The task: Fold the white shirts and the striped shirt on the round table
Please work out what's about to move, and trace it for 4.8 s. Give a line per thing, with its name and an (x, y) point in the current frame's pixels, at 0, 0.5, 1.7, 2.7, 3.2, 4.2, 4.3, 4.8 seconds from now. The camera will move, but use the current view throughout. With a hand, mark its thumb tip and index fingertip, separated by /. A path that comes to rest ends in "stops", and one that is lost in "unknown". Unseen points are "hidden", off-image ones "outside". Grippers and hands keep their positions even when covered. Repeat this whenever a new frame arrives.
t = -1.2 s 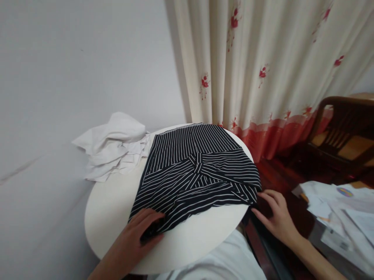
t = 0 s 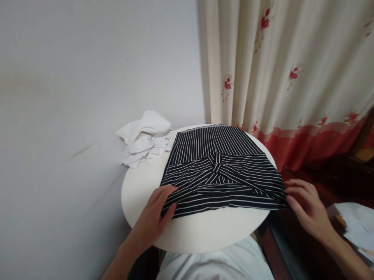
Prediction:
left hand: (174, 204)/(179, 191) (221, 219)/(220, 191) (162, 214)/(176, 211) (149, 213)/(170, 208) (154, 213)/(166, 210) (155, 211)/(172, 209) (155, 210)/(170, 209) (157, 187)/(159, 190)
right hand: (287, 197)/(285, 194) (230, 207)/(221, 187) (278, 204)/(265, 200) (295, 201)/(286, 195) (297, 201)/(285, 198) (289, 205)/(278, 202) (291, 203)/(280, 200) (286, 178)/(285, 184)

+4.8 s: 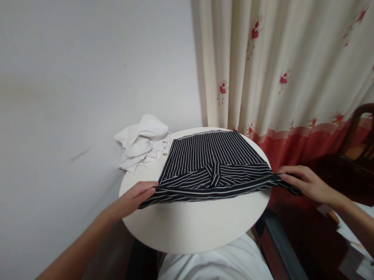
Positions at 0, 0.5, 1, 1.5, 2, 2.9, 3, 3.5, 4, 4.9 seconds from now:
black and white striped shirt: (213, 166) (209, 157) (207, 154) (207, 155) (210, 154) (207, 153) (207, 153) (204, 171) stops
left hand: (156, 189)/(158, 192) (174, 153)/(170, 159) (176, 149)/(170, 154) (178, 150)/(177, 150) (207, 158)/(206, 150) (162, 180)/(171, 175) (160, 180)/(169, 176) (146, 207)/(154, 196) (190, 167)/(192, 164) (184, 160)/(184, 158)
right hand: (279, 176)/(278, 182) (243, 146)/(250, 149) (237, 143)/(244, 145) (238, 146)/(241, 147) (213, 155)/(214, 147) (250, 167)/(239, 165) (251, 167)/(240, 166) (261, 195)/(247, 193) (217, 162)/(215, 162) (235, 157)/(237, 156)

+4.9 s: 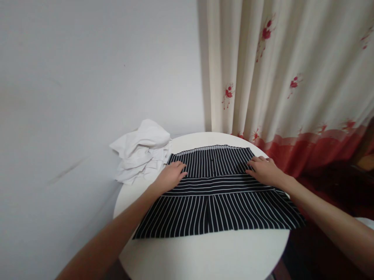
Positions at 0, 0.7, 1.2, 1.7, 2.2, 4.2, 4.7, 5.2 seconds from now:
left hand: (188, 173)/(188, 171) (214, 193)/(213, 179) (165, 189)/(165, 178) (208, 223)/(212, 202) (164, 232)/(171, 211) (162, 174)/(162, 175) (165, 170)/(163, 173) (179, 165)/(178, 158)
right hand: (246, 171)/(247, 169) (242, 188)/(245, 175) (261, 185)/(263, 172) (217, 219)/(216, 197) (279, 226)/(272, 201) (260, 157)/(257, 159) (253, 155)/(253, 155) (241, 155)/(241, 150)

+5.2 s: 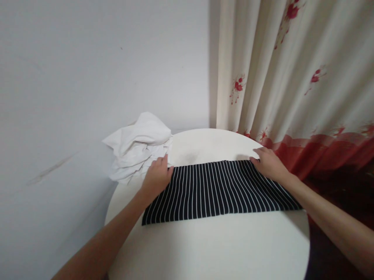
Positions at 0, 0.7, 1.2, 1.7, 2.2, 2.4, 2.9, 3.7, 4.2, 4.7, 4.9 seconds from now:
black and white striped shirt: (216, 190) (216, 186) (215, 185) (217, 188) (216, 184) (215, 184) (216, 189) (215, 197) (208, 202) (210, 208) (208, 200)
left hand: (179, 168)/(178, 159) (196, 177)/(194, 167) (171, 168)/(170, 169) (176, 168)/(176, 163) (206, 180)/(203, 168) (182, 181)/(181, 170) (161, 219)/(166, 201) (130, 179)/(133, 178) (155, 188)/(149, 192) (212, 197)/(213, 183) (208, 189)/(209, 175)
right hand: (249, 159)/(249, 153) (242, 165)/(240, 158) (255, 159)/(255, 161) (249, 157)/(251, 154) (228, 172)/(227, 162) (250, 164)/(248, 157) (272, 207)/(260, 190) (288, 163)/(285, 164) (246, 164)/(247, 164) (217, 199)/(210, 182) (215, 190)/(212, 174)

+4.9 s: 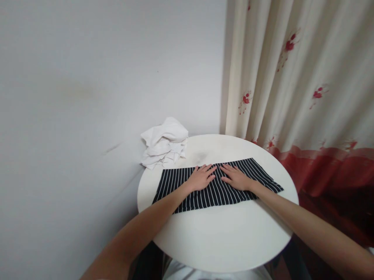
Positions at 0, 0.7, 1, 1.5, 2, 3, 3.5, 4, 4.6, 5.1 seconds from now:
black and white striped shirt: (214, 187) (210, 184) stops
left hand: (215, 177)/(217, 168) (223, 183)/(224, 173) (216, 177)/(218, 170) (215, 174)/(213, 165) (222, 192)/(222, 176) (218, 174)/(217, 166) (214, 173)/(214, 164) (190, 174)/(189, 167) (162, 167)/(164, 164) (188, 188)/(188, 178)
right hand: (221, 178)/(219, 168) (226, 168)/(226, 162) (216, 180)/(214, 169) (229, 167)/(230, 161) (221, 182)/(219, 171) (222, 193)/(218, 177) (214, 170)/(212, 162) (230, 167)/(232, 161) (231, 165)/(231, 160) (224, 169)/(219, 164)

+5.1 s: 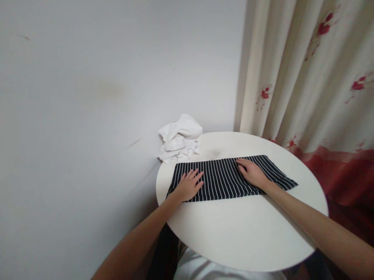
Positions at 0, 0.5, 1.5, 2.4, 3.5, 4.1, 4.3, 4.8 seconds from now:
black and white striped shirt: (226, 179) (220, 181) (220, 180) (221, 181) (217, 179) (218, 179) (219, 179) (240, 184)
left hand: (202, 183)/(202, 173) (190, 177)/(190, 169) (220, 172)/(221, 164) (223, 173)/(224, 164) (234, 184)/(235, 173) (237, 198)/(239, 182) (239, 199)/(244, 185) (249, 176)/(252, 169)
right hand: (239, 167)/(234, 162) (228, 177)/(228, 167) (224, 174)/(222, 165) (225, 173)/(225, 164) (253, 161)/(253, 154) (267, 174)/(271, 176) (272, 172)/(271, 171) (285, 152)/(284, 151)

